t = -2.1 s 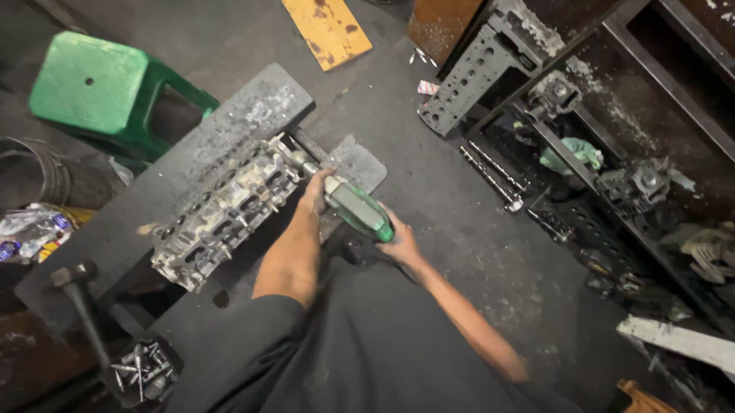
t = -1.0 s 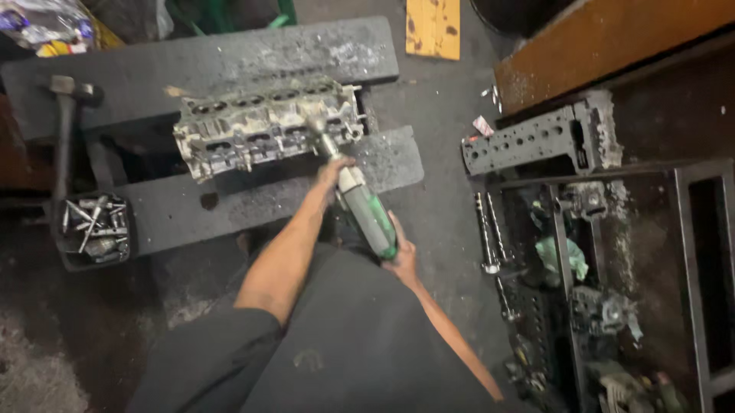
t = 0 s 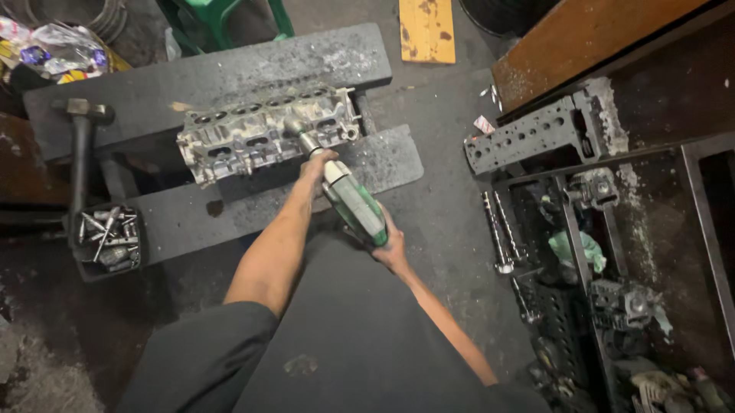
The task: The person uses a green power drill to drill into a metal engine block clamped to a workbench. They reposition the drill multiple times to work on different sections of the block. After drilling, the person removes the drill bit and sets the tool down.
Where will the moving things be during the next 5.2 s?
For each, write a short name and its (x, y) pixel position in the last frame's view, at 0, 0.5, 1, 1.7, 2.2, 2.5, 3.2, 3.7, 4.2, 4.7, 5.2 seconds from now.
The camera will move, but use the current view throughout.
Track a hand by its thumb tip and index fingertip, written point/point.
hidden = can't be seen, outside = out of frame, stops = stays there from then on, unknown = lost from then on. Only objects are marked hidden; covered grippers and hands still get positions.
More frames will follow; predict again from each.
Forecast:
green power drill: (350, 200) (360, 198) (351, 208) (361, 208) (365, 209) (358, 210) (355, 199) (336, 208) (346, 206) (328, 136) (302, 123)
left hand: (335, 156)/(335, 161) (348, 151)/(350, 156) (337, 162)/(339, 170) (349, 162)/(350, 167) (355, 163)/(357, 168) (346, 166)/(348, 171) (341, 156)/(343, 162) (317, 169)/(317, 176) (333, 164)/(334, 169) (293, 104)/(313, 107) (273, 100)/(297, 96)
right hand: (366, 243)/(377, 204) (371, 245)/(389, 206) (364, 255)/(379, 212) (377, 252)/(386, 213) (384, 248)/(394, 211) (381, 255)/(385, 212) (370, 243)/(385, 204) (357, 243)/(362, 207) (366, 241)/(373, 203) (373, 157)/(332, 109) (337, 128)/(285, 85)

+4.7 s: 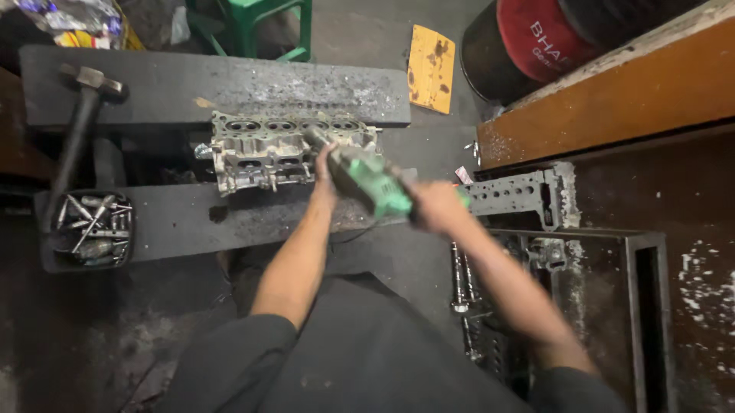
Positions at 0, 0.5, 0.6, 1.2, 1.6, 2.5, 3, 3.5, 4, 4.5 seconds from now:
green power drill: (367, 181) (350, 167) (353, 176) (341, 195) (314, 201) (296, 173) (305, 188) (284, 228) (301, 228) (286, 226)
left hand: (333, 141)/(347, 146) (315, 134)/(337, 133) (324, 138)/(343, 142) (342, 149)/(353, 157) (309, 157)/(320, 170) (287, 149)/(304, 148) (292, 146)/(321, 163) (278, 176)/(293, 185) (301, 177)/(310, 184) (278, 177)/(287, 184)
right hand: (414, 213)/(388, 164) (397, 186)/(356, 137) (395, 200)/(354, 144) (353, 247)/(358, 184) (327, 251)/(333, 193) (303, 170)/(272, 134) (316, 217)/(313, 161) (293, 289)/(315, 234) (301, 288)/(324, 238) (296, 285)/(311, 236)

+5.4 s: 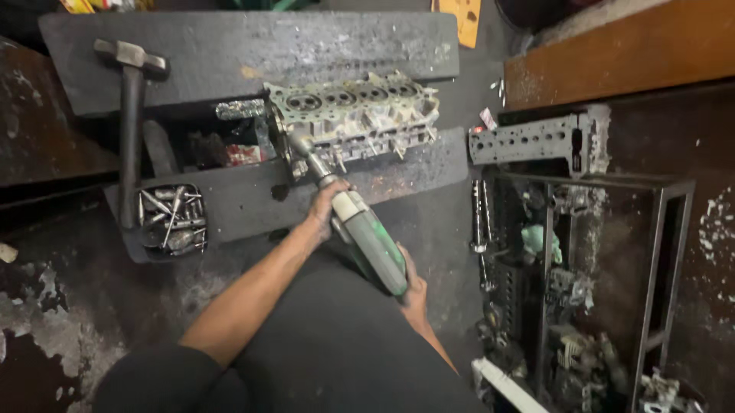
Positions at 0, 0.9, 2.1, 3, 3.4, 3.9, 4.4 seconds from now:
green power drill: (366, 239) (374, 227) (379, 202) (365, 242) (388, 216) (359, 250) (359, 245)
left hand: (343, 186)/(349, 188) (351, 170)/(358, 171) (355, 146)/(366, 149) (341, 191)/(351, 193) (354, 182)/(370, 187) (345, 200)/(352, 208) (350, 190)/(344, 193)
right hand: (386, 274)/(400, 244) (393, 281)/(412, 235) (412, 267)/(416, 204) (395, 291)/(404, 240) (427, 257)/(430, 207) (383, 308)/(402, 261) (373, 284)/(390, 259)

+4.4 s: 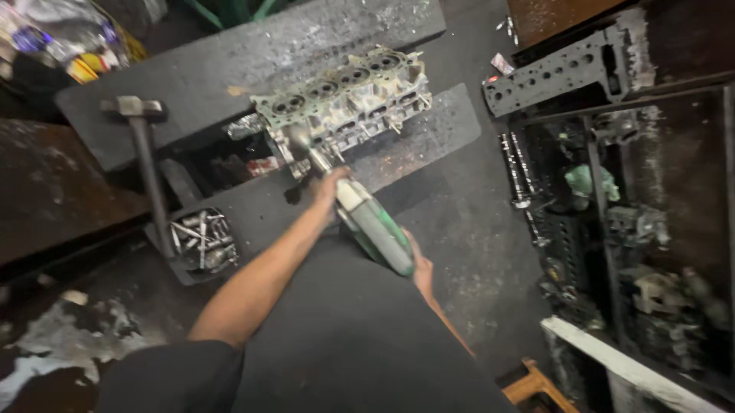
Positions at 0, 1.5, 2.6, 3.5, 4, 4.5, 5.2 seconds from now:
green power drill: (370, 223) (409, 206) (437, 184) (461, 158) (474, 170) (471, 142) (482, 181)
left hand: (347, 171)/(344, 175) (396, 154)/(391, 157) (400, 139)/(399, 146) (433, 121)/(438, 129) (428, 117)/(436, 123) (430, 112)/(433, 116) (451, 144)/(448, 149)
right hand: (393, 258)/(404, 230) (421, 241)/(442, 217) (474, 216)/(482, 179) (497, 204)/(502, 164) (513, 198)/(517, 145) (519, 173)/(519, 124) (526, 216)/(531, 175)

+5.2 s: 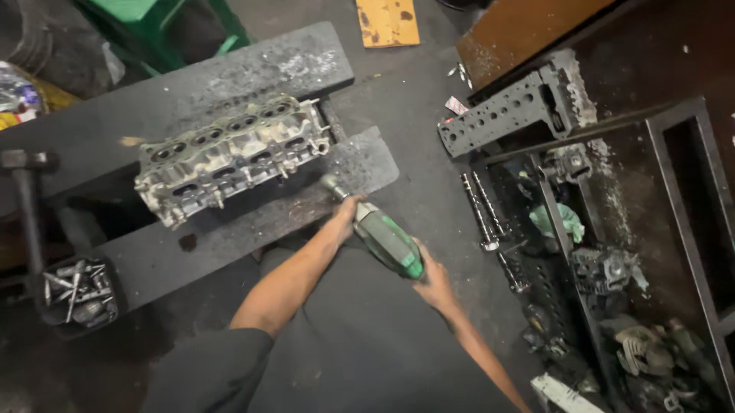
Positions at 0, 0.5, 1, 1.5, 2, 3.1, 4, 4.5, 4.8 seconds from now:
green power drill: (384, 236) (369, 219) (374, 207) (361, 186) (383, 206) (208, 274) (159, 257) (143, 254) (143, 254)
metal engine cylinder head: (232, 161) (232, 161) (232, 161) (232, 161) (232, 161) (232, 161) (232, 161) (232, 161) (236, 146)
left hand: (364, 195)/(367, 200) (354, 173)/(342, 179) (359, 161)/(349, 167) (346, 143)/(347, 149) (363, 159)/(370, 162) (143, 236)/(148, 237) (153, 237)/(117, 217) (178, 194)/(160, 190) (180, 193)/(168, 200)
right hand: (414, 278)/(415, 232) (375, 257)/(391, 224) (387, 243)/(401, 210) (381, 243)/(391, 195) (405, 240)/(410, 200) (266, 280)/(243, 268) (209, 264)/(200, 245) (334, 213)/(349, 210) (340, 134)/(356, 111)

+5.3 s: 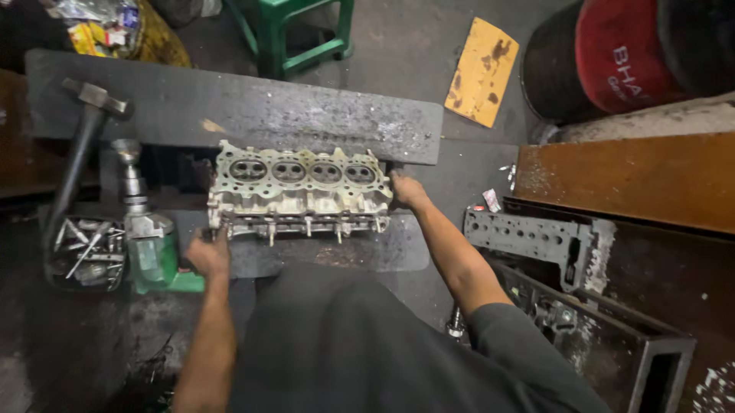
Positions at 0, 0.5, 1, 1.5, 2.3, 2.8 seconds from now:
metal engine cylinder head: (301, 190) (313, 208) (308, 232) (318, 191) (307, 163) (307, 163)
left hand: (226, 226)/(213, 231) (230, 221)/(210, 228) (223, 220)/(194, 229) (235, 140)/(215, 145) (239, 260)/(229, 257) outside
right hand: (390, 208)/(392, 178) (411, 219)/(411, 197) (400, 231)/(391, 223) (404, 184)/(393, 194) (375, 206)/(385, 193) (315, 260)/(313, 241)

